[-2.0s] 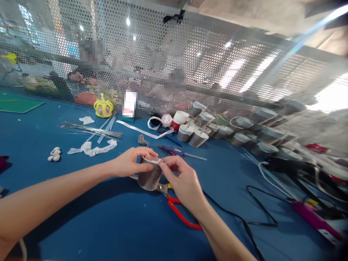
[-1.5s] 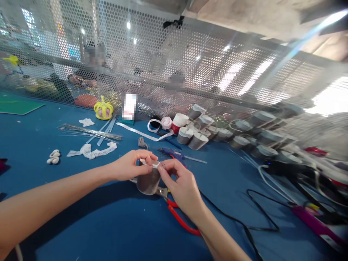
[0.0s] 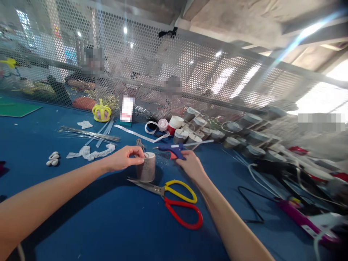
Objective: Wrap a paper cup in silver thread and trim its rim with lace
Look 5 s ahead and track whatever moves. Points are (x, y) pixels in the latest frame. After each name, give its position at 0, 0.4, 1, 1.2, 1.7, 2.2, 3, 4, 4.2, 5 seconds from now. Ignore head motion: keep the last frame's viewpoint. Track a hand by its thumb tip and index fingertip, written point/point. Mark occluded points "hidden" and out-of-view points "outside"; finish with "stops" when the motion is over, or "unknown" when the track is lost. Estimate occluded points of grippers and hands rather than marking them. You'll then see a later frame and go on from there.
silver thread-wrapped paper cup: (146, 167) (147, 164) (147, 164) (147, 164) (147, 164) (147, 164) (147, 164) (147, 164) (147, 164) (144, 157)
blue hot glue gun: (174, 151) (184, 160) (176, 169) (177, 168) (175, 170) (178, 168) (178, 169) (177, 168) (179, 164) (170, 150)
right hand: (176, 158)/(180, 155) (172, 165)/(170, 169) (172, 179)/(163, 176) (174, 180)/(164, 177) (175, 182)/(165, 177) (176, 180)/(167, 175) (175, 179)/(167, 175) (173, 178)/(167, 176) (173, 172)/(170, 174) (169, 151)/(174, 162)

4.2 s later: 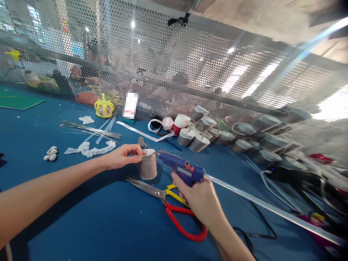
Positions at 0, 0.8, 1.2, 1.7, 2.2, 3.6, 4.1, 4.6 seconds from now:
silver thread-wrapped paper cup: (147, 165) (145, 157) (146, 158) (146, 166) (147, 174) (142, 176) (141, 176) (145, 170)
blue hot glue gun: (183, 167) (173, 151) (170, 152) (164, 154) stops
left hand: (144, 158)/(139, 160) (141, 160)/(140, 162) (140, 163)/(143, 167) (144, 156)/(143, 158) (145, 161)/(142, 161) (148, 165)/(146, 166) (148, 166)/(146, 168) (147, 161)/(144, 162)
right hand: (176, 175)/(173, 177) (172, 152)/(177, 164) (157, 145)/(154, 151) (163, 153)/(163, 159) (163, 157)/(166, 162) (154, 162)/(155, 165) (152, 164)/(154, 168) (166, 145)/(168, 149)

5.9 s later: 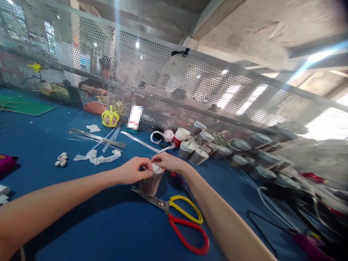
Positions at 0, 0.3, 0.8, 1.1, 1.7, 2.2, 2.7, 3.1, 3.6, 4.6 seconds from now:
silver thread-wrapped paper cup: (151, 181) (150, 179) (150, 178) (150, 178) (150, 179) (152, 173) stops
blue hot glue gun: (177, 176) (177, 176) (177, 176) (176, 170) (194, 167) (184, 185) (180, 184) (180, 183) (182, 182) (185, 178)
bundle of silver thread: hidden (142, 151) (133, 143) stops
left hand: (152, 174)/(150, 174) (151, 171)/(149, 172) (151, 169)/(149, 170) (152, 170)/(149, 170) (151, 170)/(148, 171) (151, 167)/(147, 169) stops
right hand: (149, 164)/(148, 164) (141, 121)/(137, 120) (146, 142)/(142, 138) (176, 163)/(185, 170) (180, 170)/(182, 176) (176, 197)/(170, 189) (176, 198)/(165, 192) (174, 197)/(167, 191) (176, 193)/(170, 187) (177, 185)/(173, 184)

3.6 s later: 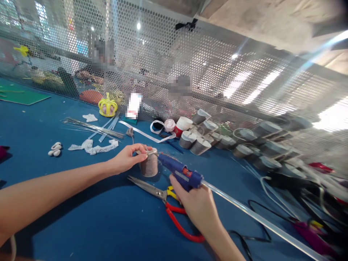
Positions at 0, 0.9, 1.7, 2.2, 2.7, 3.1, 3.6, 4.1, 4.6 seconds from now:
blue hot glue gun: (181, 172) (184, 167) (182, 170) (177, 173) (180, 169) (183, 165) (181, 169) (178, 173) (184, 164)
right hand: (175, 183)/(169, 177) (176, 174)/(172, 174) (174, 175)/(169, 178) (171, 183)/(165, 178) unknown

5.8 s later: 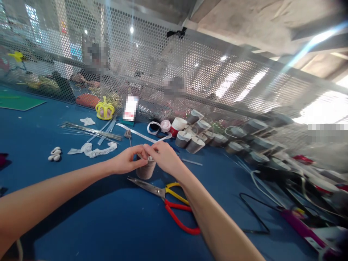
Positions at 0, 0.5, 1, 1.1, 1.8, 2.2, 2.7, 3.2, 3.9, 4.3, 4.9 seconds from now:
silver thread-wrapped paper cup: (146, 167) (147, 167) (150, 170) (150, 171) (151, 174) (151, 173) (149, 176) (147, 175) stops
left hand: (148, 161)/(144, 162) (149, 159)/(145, 160) (153, 159)/(146, 160) (154, 159)/(147, 160) (152, 160)/(147, 162) (151, 159)/(147, 160) (150, 159)/(147, 161) (148, 157)/(147, 158) (152, 173)/(149, 169) (151, 167)/(146, 167) (152, 167)/(147, 167)
right hand: (146, 145)/(151, 159) (158, 148)/(158, 151) (169, 156)/(166, 153) (169, 157)/(166, 154) (169, 161)/(164, 160) (168, 160)/(164, 162) (165, 162)/(161, 164) (162, 165)/(160, 167) (159, 165)/(157, 169) (161, 165)/(158, 167) (159, 164)/(158, 170)

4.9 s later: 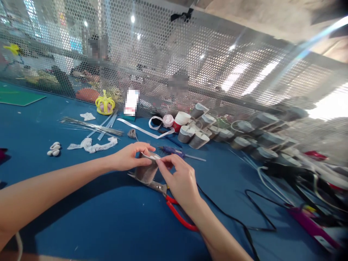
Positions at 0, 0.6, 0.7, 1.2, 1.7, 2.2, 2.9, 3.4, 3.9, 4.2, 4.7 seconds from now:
silver thread-wrapped paper cup: (147, 169) (150, 158) (147, 157) (148, 162) (151, 166) (150, 167) (148, 162) (148, 157) stops
blue hot glue gun: (172, 151) (172, 151) (172, 151) (172, 151) hidden hidden (184, 144) (183, 161) (178, 165) (180, 164) (181, 162)
left hand: (152, 162)/(147, 162) (149, 149)/(145, 152) (147, 148)/(143, 151) (147, 155)/(143, 157) (151, 165)/(147, 167) (151, 164)/(148, 167) (146, 154)/(142, 156) (145, 149)/(141, 153) stops
right hand: (160, 160)/(160, 166) (163, 156)/(159, 147) (163, 156)/(161, 148) (165, 151)/(162, 155) (161, 153)/(161, 153) (137, 128)/(132, 126) (182, 156)/(185, 154) (171, 167)/(174, 176) (172, 179)/(167, 172) (172, 179)/(167, 171) (174, 175)/(170, 172)

